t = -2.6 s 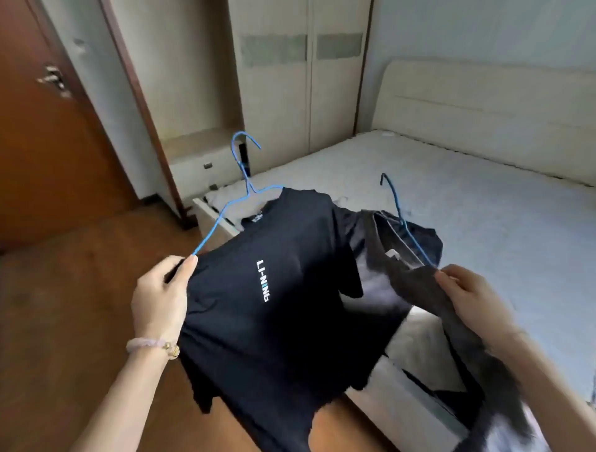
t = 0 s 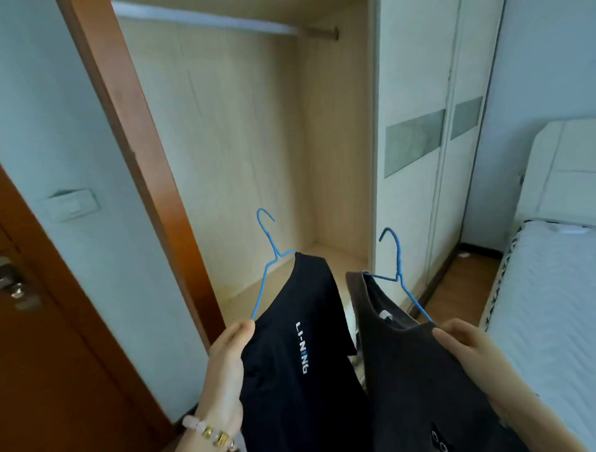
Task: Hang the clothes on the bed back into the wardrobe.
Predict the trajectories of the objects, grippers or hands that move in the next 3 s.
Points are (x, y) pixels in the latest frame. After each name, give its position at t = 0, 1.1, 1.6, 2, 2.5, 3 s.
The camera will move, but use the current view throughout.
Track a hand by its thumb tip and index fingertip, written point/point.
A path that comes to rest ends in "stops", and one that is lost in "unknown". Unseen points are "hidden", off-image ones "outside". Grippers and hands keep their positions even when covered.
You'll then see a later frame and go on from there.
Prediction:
black Li-Ning T-shirt on blue hanger: (298, 373) (230, 158) (202, 119) (187, 127) (179, 145) (169, 157)
gray cat T-shirt on blue hanger: (424, 391) (284, 161) (250, 119) (232, 126) (233, 137) (232, 140)
left hand: (258, 315)/(267, 328) (226, 132)/(226, 137) (172, 57)/(179, 60) (164, 79)/(169, 80) (144, 68)/(140, 84) (141, 67)/(132, 65)
right hand: (431, 331)/(429, 344) (284, 129)/(281, 132) (232, 59)/(234, 62) (216, 74)/(216, 76) (222, 71)/(213, 78) (223, 71)/(212, 79)

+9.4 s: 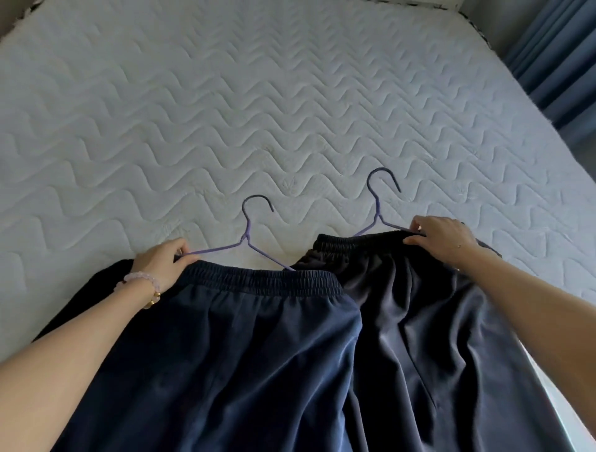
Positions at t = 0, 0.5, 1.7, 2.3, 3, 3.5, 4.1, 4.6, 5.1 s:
navy shorts on purple hanger: (223, 359) outside hidden hidden hidden hidden hidden hidden hidden
black trousers on purple hanger: (428, 340) (506, 325) hidden hidden hidden hidden hidden hidden hidden

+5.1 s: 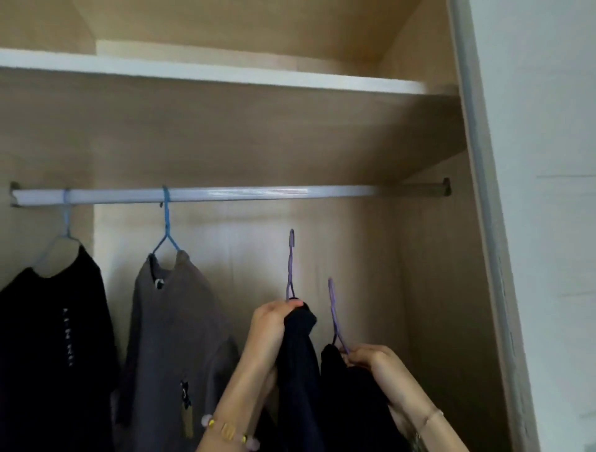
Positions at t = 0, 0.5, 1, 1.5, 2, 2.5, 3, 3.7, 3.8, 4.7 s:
gray cat T-shirt on blue hanger: (177, 368) (177, 368) (177, 368) (177, 368) (177, 368) (177, 368) (177, 368) (177, 368) (177, 368) (155, 394)
navy shorts on purple hanger: (298, 387) (253, 306) (248, 312) (250, 326) (255, 360) (263, 367) (271, 355) (296, 343) (300, 342) (275, 359)
black trousers on purple hanger: (359, 410) (309, 317) (308, 300) (314, 304) (320, 347) (345, 347) (371, 341) (380, 337) (382, 340) (388, 314)
left hand: (298, 306)/(307, 297) (263, 220)/(267, 220) (257, 246)/(256, 249) (254, 238)/(253, 246) (260, 247)/(256, 244) (266, 263)/(258, 250) (268, 266)/(259, 244) (287, 272)/(290, 246) (292, 272)/(290, 245) (170, 266)/(175, 275)
right hand: (337, 366)/(334, 361) (298, 253)/(297, 255) (301, 222)/(301, 222) (295, 211)/(293, 214) (305, 242)/(323, 230) (359, 254)/(369, 253) (400, 254)/(409, 256) (392, 256)/(395, 256) (389, 256)/(392, 254) (249, 243)/(271, 237)

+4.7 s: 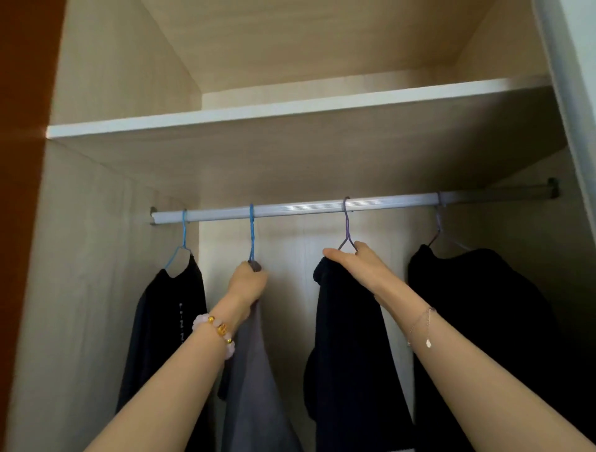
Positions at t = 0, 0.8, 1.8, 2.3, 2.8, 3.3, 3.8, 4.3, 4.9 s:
gray cat T-shirt on blue hanger: (251, 377) (260, 355) (262, 372) (256, 448) (272, 443) (298, 420) (297, 382) (276, 367) (271, 384)
navy shorts on purple hanger: (354, 363) (360, 357) (356, 365) (390, 426) (393, 439) (421, 415) (403, 377) (397, 368) (449, 432)
left hand: (260, 271)/(264, 279) (262, 286)/(276, 272) (267, 287)/(277, 275) outside outside (295, 329)/(305, 312) (338, 273)/(344, 270) (320, 288)/(316, 298) (315, 284)/(320, 289)
right hand: (327, 251)/(346, 247) (340, 267)/(338, 262) (351, 272)/(361, 251) outside outside (373, 266)/(383, 257) (358, 268)/(366, 270) (376, 256)/(382, 267) (437, 284)/(453, 297)

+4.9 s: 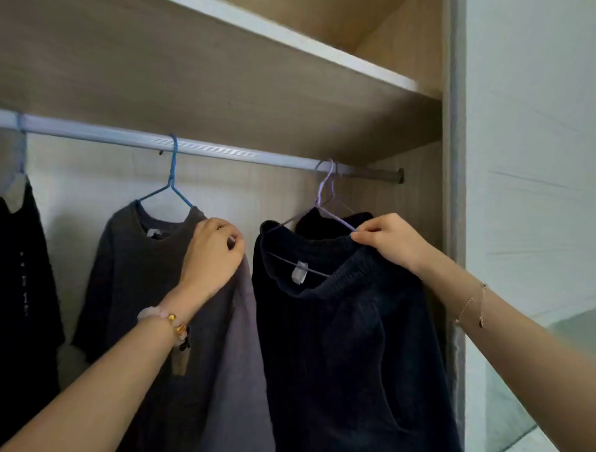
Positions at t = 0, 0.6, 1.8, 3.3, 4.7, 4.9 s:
gray cat T-shirt on blue hanger: (177, 340) (176, 349) (192, 297) stops
navy shorts on purple hanger: (349, 345) (443, 433) (546, 443) (382, 306) (345, 300) (359, 301)
black trousers on purple hanger: (331, 226) (331, 226) (322, 299) (336, 275) (360, 287) (368, 286)
left hand: (237, 235)/(239, 241) (262, 244)/(266, 241) (292, 264)/(294, 243) (349, 225)/(340, 210) (296, 234)/(279, 212) (297, 235)/(290, 219)
right hand: (353, 237)/(359, 248) (445, 282)/(440, 297) (517, 261)/(513, 278) (360, 233)/(365, 227) (363, 238)/(360, 229) (361, 236)/(358, 231)

